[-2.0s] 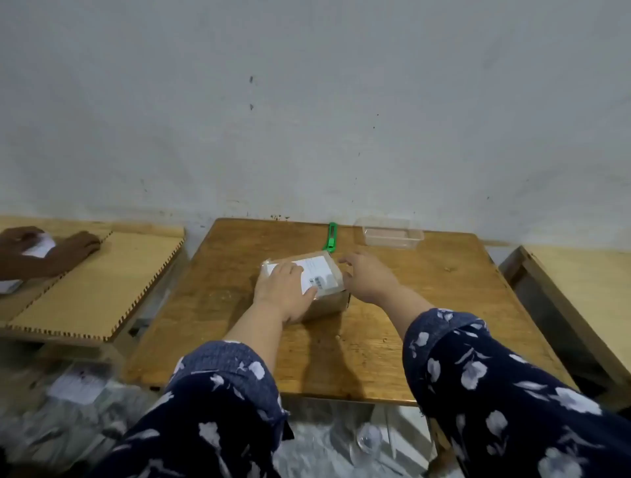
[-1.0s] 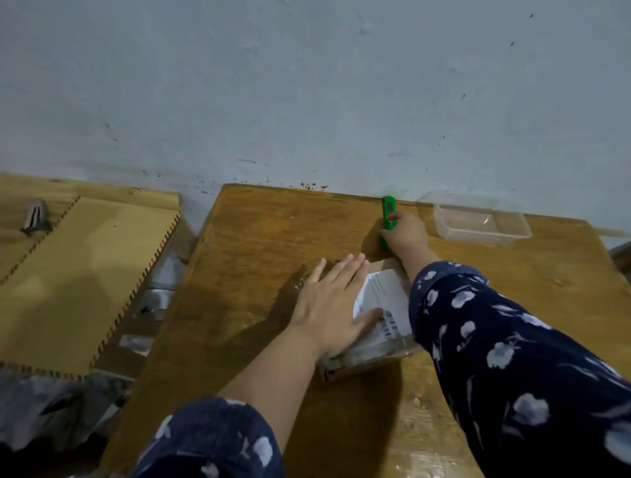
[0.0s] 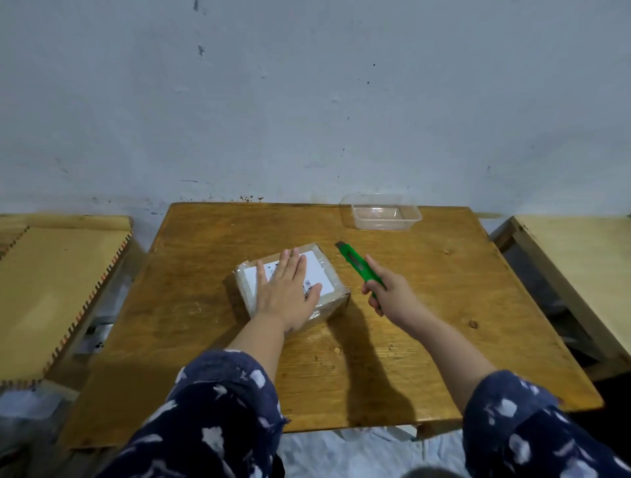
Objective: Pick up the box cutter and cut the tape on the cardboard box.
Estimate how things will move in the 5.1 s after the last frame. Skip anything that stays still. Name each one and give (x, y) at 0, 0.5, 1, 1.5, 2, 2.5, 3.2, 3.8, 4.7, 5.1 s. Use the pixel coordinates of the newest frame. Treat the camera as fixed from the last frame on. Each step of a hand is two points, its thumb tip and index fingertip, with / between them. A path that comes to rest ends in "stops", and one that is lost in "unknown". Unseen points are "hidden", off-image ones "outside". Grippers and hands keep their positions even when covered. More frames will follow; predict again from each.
green box cutter: (363, 268) (342, 267) (330, 261) (336, 269) (346, 283) (354, 295) (354, 291) (337, 234) (345, 256) (350, 263)
cardboard box with white label: (293, 286) (294, 286) (292, 287) (292, 288) (293, 288) (292, 288) (291, 285) (291, 256) (295, 261) (297, 261)
left hand: (318, 280)/(302, 250) (319, 281)/(303, 250) (318, 281)/(302, 250) (318, 281)/(303, 250) (318, 282)/(302, 251) (319, 281)/(302, 251) (318, 280)/(302, 250) (317, 285)/(300, 234) (323, 288)/(298, 241) (331, 256)/(302, 226)
right hand: (369, 283)/(367, 252) (353, 278)/(349, 253) (338, 273)/(328, 240) (346, 279)/(331, 250) (361, 293)/(339, 263) (371, 307)/(349, 273) (351, 290)/(347, 293) (335, 230)/(335, 229) (348, 249)/(346, 235) (350, 255)/(349, 241)

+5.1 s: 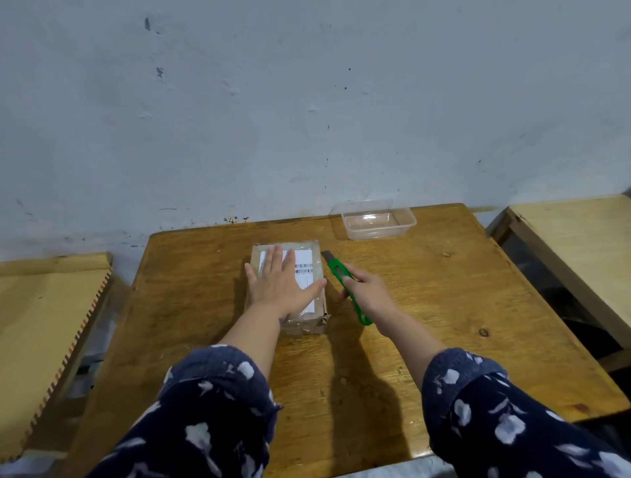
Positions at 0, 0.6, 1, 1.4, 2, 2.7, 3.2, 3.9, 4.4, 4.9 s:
green box cutter: (346, 283) (347, 281) (342, 269) (348, 279) (347, 280) (342, 272) (343, 272) (345, 276) (339, 284) (337, 282)
left hand: (325, 278)/(291, 246) (324, 271)/(292, 238) (326, 314)/(296, 258) (327, 315)/(296, 259) (312, 259)/(302, 235) (308, 250)/(308, 239) (309, 242)/(311, 247) (304, 238)/(306, 245) (306, 242)/(308, 247) (319, 290)/(304, 256)
right hand: (345, 275)/(343, 258) (344, 272)/(341, 259) (342, 268)/(337, 250) (350, 278)/(343, 260) (347, 277)/(345, 258) (342, 271)/(338, 254) (344, 272)/(342, 252) (346, 277)/(339, 258) (345, 284)/(333, 271) (345, 285)/(335, 270)

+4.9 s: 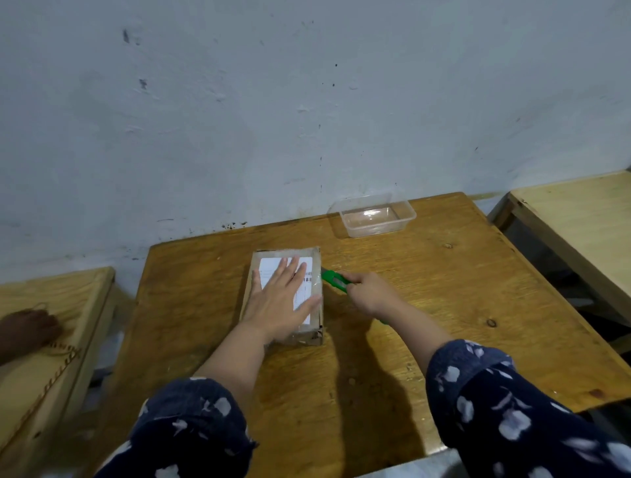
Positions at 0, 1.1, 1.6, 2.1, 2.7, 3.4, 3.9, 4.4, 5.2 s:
green box cutter: (339, 282) (340, 304) (342, 308) (370, 307) (297, 304) (281, 311) (272, 311) (284, 306) (293, 309)
left hand: (321, 291)/(305, 258) (327, 329)/(299, 266) (305, 336)/(280, 274) (312, 322)/(278, 267) (285, 323)/(254, 276) (282, 322)/(253, 274) (283, 322)/(253, 273) (281, 319)/(254, 273) (277, 320)/(254, 275)
right hand: (348, 284)/(337, 270) (349, 307)/(334, 295) (354, 310)/(338, 296) (375, 310)/(365, 291) (315, 296)/(299, 282) (302, 304)/(282, 288) (288, 303)/(274, 290) (303, 294)/(283, 283) (313, 296)/(292, 287)

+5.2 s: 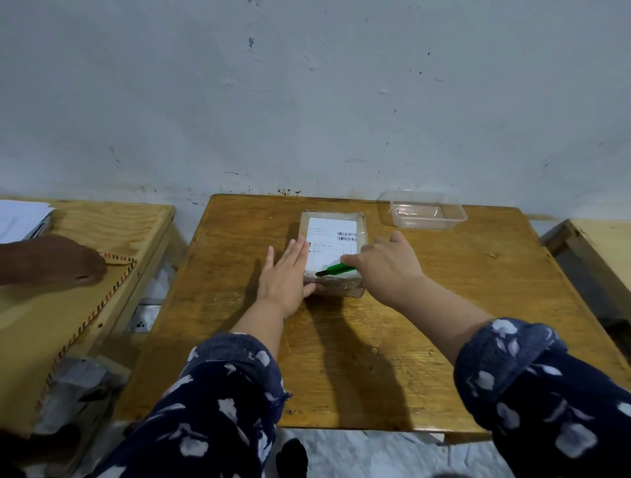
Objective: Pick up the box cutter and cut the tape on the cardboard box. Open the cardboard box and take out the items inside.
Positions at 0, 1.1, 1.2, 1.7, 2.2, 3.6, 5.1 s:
green box cutter: (339, 269) (360, 274) (362, 275) (393, 268) (402, 267) (375, 230) (375, 230)
cardboard box with white label: (332, 252) (332, 252) (332, 252) (332, 252) (323, 243) (325, 254) (333, 280)
left hand: (316, 280)/(305, 235) (328, 286)/(324, 236) (328, 287)/(324, 236) (338, 287)/(324, 235) (315, 271)/(315, 227) (289, 277)/(277, 234) (315, 238)/(286, 195)
right hand: (361, 261)/(342, 251) (396, 268)/(363, 246) (400, 270)/(367, 249) (414, 268)/(397, 250) (396, 266)/(402, 246) (370, 242)/(372, 229) (376, 213)/(386, 193)

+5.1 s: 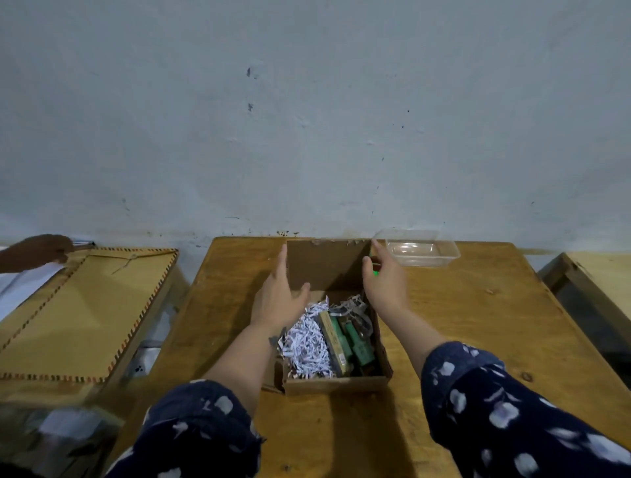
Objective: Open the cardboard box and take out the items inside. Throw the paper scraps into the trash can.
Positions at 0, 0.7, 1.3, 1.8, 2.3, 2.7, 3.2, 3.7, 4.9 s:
bunch of shredded white paper: (306, 342) (306, 342) (309, 343) (310, 334) (383, 278) (474, 355) (503, 368) (510, 361) (576, 361)
mint green item on cardboard backing: (359, 344) (359, 344) (361, 364) (363, 355) (433, 289) (494, 367) (477, 352) (476, 349) (540, 332)
mint green item on cardboard backing: (336, 341) (336, 341) (330, 332) (330, 322) (403, 260) (469, 335) (464, 345) (461, 345) (460, 340)
left hand: (310, 282)/(282, 240) (315, 278)/(314, 245) (306, 365)/(312, 300) (313, 345)/(326, 308) (380, 277)/(394, 242) (443, 350)/(447, 305) (446, 330)/(445, 301) (460, 338)/(453, 313) (461, 337)/(449, 312)
right hand: (368, 256)/(378, 236) (359, 270)/(361, 247) (322, 365)/(339, 294) (318, 352)/(332, 306) (387, 282)/(400, 254) (459, 359)/(462, 321) (500, 322)/(471, 311) (475, 354)/(481, 343) (534, 333)/(542, 332)

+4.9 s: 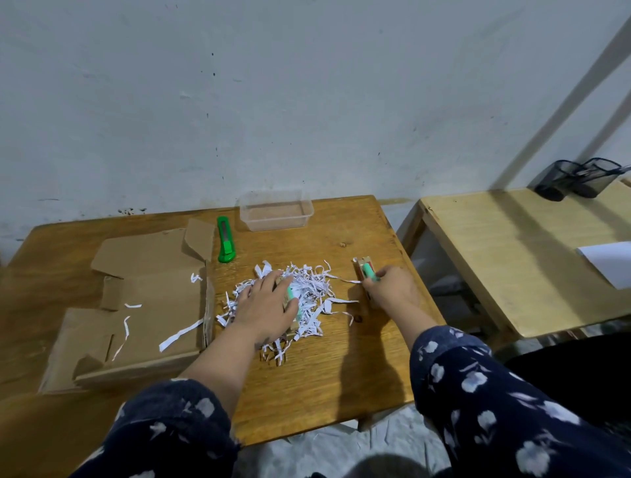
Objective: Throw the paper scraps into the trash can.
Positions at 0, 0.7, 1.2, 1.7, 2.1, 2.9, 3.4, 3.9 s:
bunch of shredded white paper: (299, 302) (299, 302) (299, 302) (273, 297) (282, 287) (259, 297) (259, 306) (270, 331)
mint green item on cardboard backing: (290, 298) (285, 303) (313, 275) (382, 256) (392, 268) (382, 263) (388, 272) (388, 272)
left hand: (295, 294)/(291, 271) (265, 300)/(262, 273) (274, 300)/(272, 274) (331, 293)/(331, 267) (356, 297)/(351, 271) (315, 307)/(322, 291) (261, 304)/(248, 273) (277, 355)/(258, 289)
right hand: (365, 277)/(376, 275) (275, 303)/(289, 291) (300, 295)/(315, 269) (366, 260)/(385, 247) (383, 273)/(397, 267) (363, 277)/(374, 254) (271, 309)/(275, 274) (279, 345)/(270, 298)

